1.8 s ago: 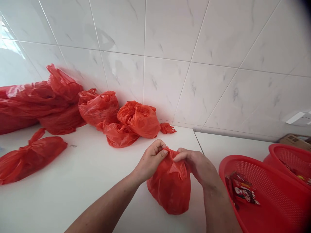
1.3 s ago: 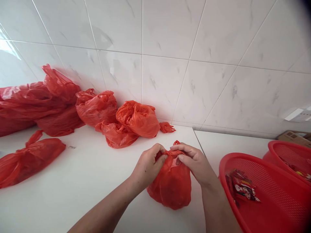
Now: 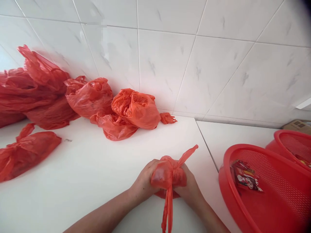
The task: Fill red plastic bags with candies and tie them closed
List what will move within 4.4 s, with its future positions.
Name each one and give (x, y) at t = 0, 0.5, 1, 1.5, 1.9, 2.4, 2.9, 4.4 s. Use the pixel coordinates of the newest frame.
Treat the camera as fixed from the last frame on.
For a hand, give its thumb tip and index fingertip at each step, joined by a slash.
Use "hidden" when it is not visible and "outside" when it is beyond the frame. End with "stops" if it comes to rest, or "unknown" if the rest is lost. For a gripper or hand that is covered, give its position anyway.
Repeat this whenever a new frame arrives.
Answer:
filled red plastic bag: (169, 177) (158, 178) (53, 154) stops
thin red plastic bag: (168, 118) (168, 118) (168, 118) (168, 118) (170, 117) (180, 154) (175, 154) (181, 139)
right hand: (169, 175)/(171, 175) (171, 183)/(170, 169) (172, 178)/(169, 174) (171, 173)/(168, 172) (176, 170)/(172, 169) (182, 160)/(186, 153) (187, 161)/(186, 159) (197, 164)/(199, 164)

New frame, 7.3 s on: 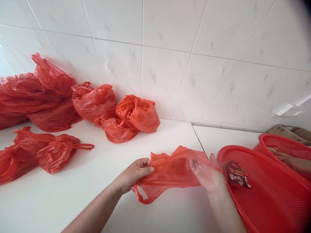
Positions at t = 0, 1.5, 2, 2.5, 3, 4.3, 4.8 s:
thin red plastic bag: (173, 171) (176, 182) (177, 183) (172, 185) (170, 178) (171, 161) (173, 165)
handful of wrapped candies: (238, 175) (238, 175) (238, 175) (238, 175) (238, 175) (226, 171) (240, 172)
left hand: (156, 169)/(153, 170) (151, 180)/(154, 177) (165, 181)/(167, 192) (159, 175)/(165, 174) (153, 197)/(154, 204) (157, 155)/(155, 152) (155, 157)/(151, 149)
right hand: (205, 153)/(196, 155) (185, 186)/(179, 174) (176, 190)/(177, 188) (180, 186)/(176, 170) (177, 173)/(176, 164) (223, 180)/(221, 166) (233, 174)/(229, 168)

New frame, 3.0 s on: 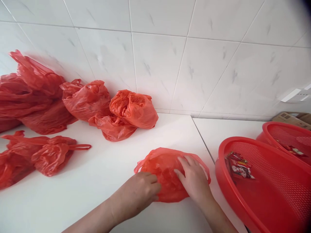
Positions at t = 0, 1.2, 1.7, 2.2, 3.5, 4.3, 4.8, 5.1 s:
thin red plastic bag: (169, 173) (170, 156) (172, 160) (171, 161) (172, 162) (168, 162) (166, 161) (168, 164)
handful of wrapped candies: (240, 166) (226, 162) (241, 162) (213, 184) (173, 161) (173, 161) (171, 160) (171, 163)
small red wrapped candy: hidden hidden hidden (236, 158) hidden (172, 167) stops
left hand: (152, 194)/(153, 201) (154, 151)/(153, 148) (152, 154)/(149, 145) (152, 154)/(152, 150) (152, 157)/(154, 151) (150, 157)/(150, 149) (143, 158)/(136, 142) (147, 164)/(136, 151)
right hand: (177, 168)/(175, 158) (224, 171)/(222, 157) (234, 165)/(230, 160) (209, 184)/(197, 165) unknown

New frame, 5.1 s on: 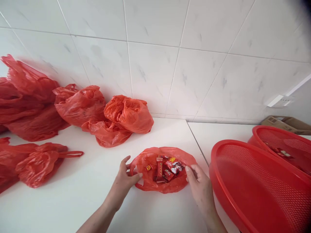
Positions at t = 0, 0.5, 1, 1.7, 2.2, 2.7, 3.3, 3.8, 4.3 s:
thin red plastic bag: (163, 170) (180, 151) (184, 175) (165, 186) (165, 178) (167, 179) (165, 177) (164, 178) (163, 179)
handful of wrapped candies: (167, 169) (168, 151) hidden hidden hidden hidden hidden hidden hidden
left hand: (142, 170)/(131, 157) (145, 132)/(140, 113) (119, 134)/(136, 121) (167, 154)/(169, 139) (157, 143)/(156, 148) (160, 149)/(158, 153) (148, 203)/(145, 201) unknown
right hand: (187, 168)/(187, 174) (223, 145)/(231, 130) (250, 156)/(250, 149) (156, 155)/(166, 163) (175, 138)/(159, 145) (171, 147)/(163, 144) (177, 143)/(172, 141) unknown

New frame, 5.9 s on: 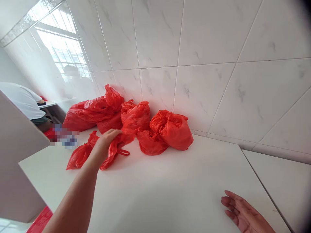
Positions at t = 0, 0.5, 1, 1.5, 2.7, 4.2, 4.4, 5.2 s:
loosely filled red bag of bags: (151, 143) (151, 143) (152, 144) (153, 157) (214, 170) (209, 144) stops
stuffed orange-red bag of bags: (172, 129) (172, 129) (172, 129) (173, 130) (162, 129) stops
empty red plastic bag: hidden hidden hidden hidden hidden (235, 189) (223, 202) (212, 182)
left hand: (119, 141)/(126, 135) (148, 139)/(152, 132) (153, 156)/(156, 154) (141, 170)/(144, 172) unknown
right hand: (237, 200)/(226, 194) (236, 200)/(224, 193) (210, 186)/(209, 177) (177, 146)/(188, 139) (220, 190)/(221, 173) (254, 201)/(253, 207) (235, 198)/(232, 203) (280, 210)/(268, 202)

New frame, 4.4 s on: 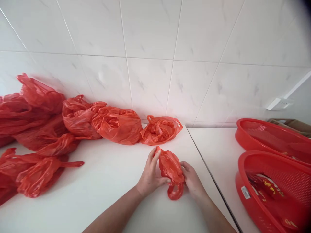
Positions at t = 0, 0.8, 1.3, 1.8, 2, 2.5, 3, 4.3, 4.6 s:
empty red plastic bag: (172, 171) (165, 159) (167, 165) (171, 175) (169, 176) (171, 173) (171, 190) (171, 182) (168, 177)
left hand: (169, 177)/(161, 154) (141, 150)/(141, 156) (145, 153)/(141, 150) (156, 165)/(159, 164) (156, 164)/(159, 167) (146, 153)/(145, 156) (159, 194)/(168, 195) (163, 179)/(166, 181) (160, 208)/(157, 211)
right hand: (179, 164)/(178, 169) (200, 160)/(197, 159) (190, 168)/(188, 169) (196, 178)/(195, 170) (196, 177)/(193, 171) (175, 170)/(170, 168) unknown

